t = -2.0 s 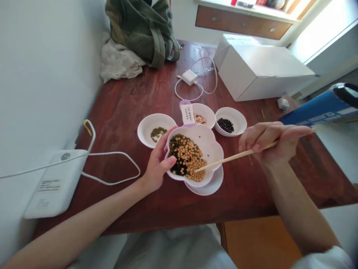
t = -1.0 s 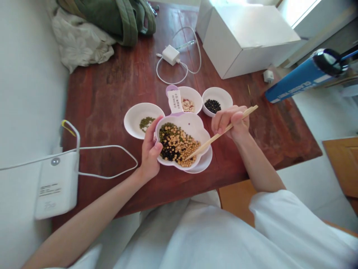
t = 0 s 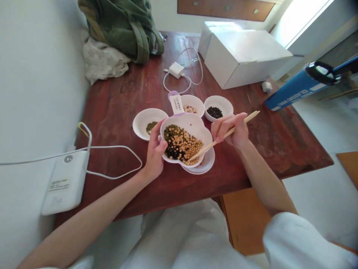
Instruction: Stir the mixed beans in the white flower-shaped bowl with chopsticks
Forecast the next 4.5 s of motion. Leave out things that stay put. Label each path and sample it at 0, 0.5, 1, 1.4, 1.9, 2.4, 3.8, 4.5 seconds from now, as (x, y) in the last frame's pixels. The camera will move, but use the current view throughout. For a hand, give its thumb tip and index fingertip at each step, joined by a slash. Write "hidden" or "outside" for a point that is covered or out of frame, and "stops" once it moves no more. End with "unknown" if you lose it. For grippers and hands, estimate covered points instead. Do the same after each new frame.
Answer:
wooden chopsticks: (224, 137) (228, 137) (225, 135) (238, 135) (231, 133) (239, 132) (216, 137) (215, 137)
right hand: (243, 114)/(219, 143) (237, 130)/(220, 144) (237, 119)/(219, 141) (257, 122)/(230, 141) (243, 121)/(223, 140) (261, 117)/(233, 139) (231, 114)/(216, 139) (231, 110)/(216, 137)

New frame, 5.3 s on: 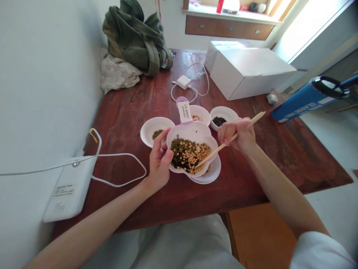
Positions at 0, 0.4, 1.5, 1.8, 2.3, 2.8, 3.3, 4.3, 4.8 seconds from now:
wooden chopsticks: (230, 140) (226, 141) (228, 144) (226, 145) (227, 145) (227, 144) (227, 143) (233, 136) (232, 162)
left hand: (173, 151)/(171, 130) (173, 144)/(174, 128) (177, 138)/(181, 125) (177, 140)/(182, 127) (177, 142)/(181, 127) (178, 144)/(181, 126) (175, 141)/(179, 125) (174, 141)/(178, 125) (172, 140)/(177, 127)
right hand: (244, 121)/(226, 145) (242, 120)/(224, 144) (247, 121)/(226, 144) (242, 122)/(224, 146) (244, 123)/(228, 149) (246, 122)/(226, 147) (251, 121)/(226, 144) (264, 106)/(241, 133) (242, 116)/(233, 142)

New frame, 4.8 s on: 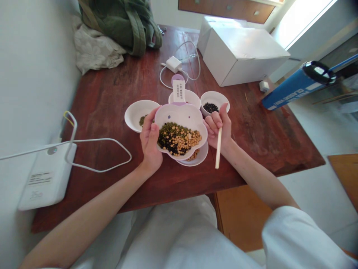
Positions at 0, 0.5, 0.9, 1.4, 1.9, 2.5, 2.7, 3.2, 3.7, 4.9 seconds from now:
white flower-shaped bowl of mixed beans: (180, 131) (179, 133) (177, 133) (178, 135) (176, 135) stops
wooden chopsticks: (219, 146) (216, 160) (246, 116) (251, 115) (242, 120) (235, 115) (230, 115) (223, 122) (242, 112) (231, 115)
left hand: (155, 124)/(162, 110) (154, 124)/(164, 110) (157, 124)/(165, 110) (160, 127)/(166, 111) (159, 127)/(163, 111) (157, 128)/(162, 109) (158, 130)/(162, 109) stops
right hand: (229, 98)/(221, 128) (223, 110)/(219, 140) (280, 88)/(239, 127) (222, 140)/(226, 139) (221, 149)/(223, 140) (234, 131)/(226, 134) (226, 137)/(220, 134) (216, 143)/(216, 139) (230, 135)/(229, 134) (226, 131)/(223, 133)

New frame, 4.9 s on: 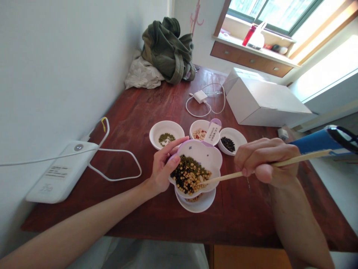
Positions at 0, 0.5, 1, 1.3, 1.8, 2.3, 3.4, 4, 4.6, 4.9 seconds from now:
wooden chopsticks: (263, 168) (256, 171) (258, 169) (256, 172) (256, 171) (245, 173) (246, 170) (257, 167) (270, 165) (259, 167)
right hand: (259, 187)/(249, 181) (249, 193)/(245, 186) (242, 190)/(242, 183) (243, 195)/(240, 186) (247, 197)/(240, 185) (234, 198)/(233, 187) (240, 191)/(237, 185) (260, 187)/(245, 181) (264, 186)/(254, 179) (251, 188)/(245, 181)

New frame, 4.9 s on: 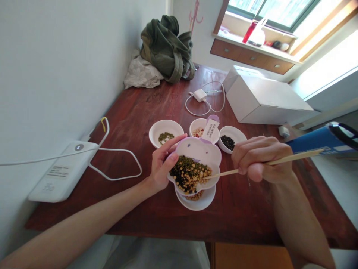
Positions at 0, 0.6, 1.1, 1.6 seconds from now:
wooden chopsticks: (260, 165) (259, 165) (265, 166) (247, 167)
right hand: (252, 186)/(245, 179) (252, 186)/(244, 178) (272, 190)/(252, 180) (244, 191)/(237, 182)

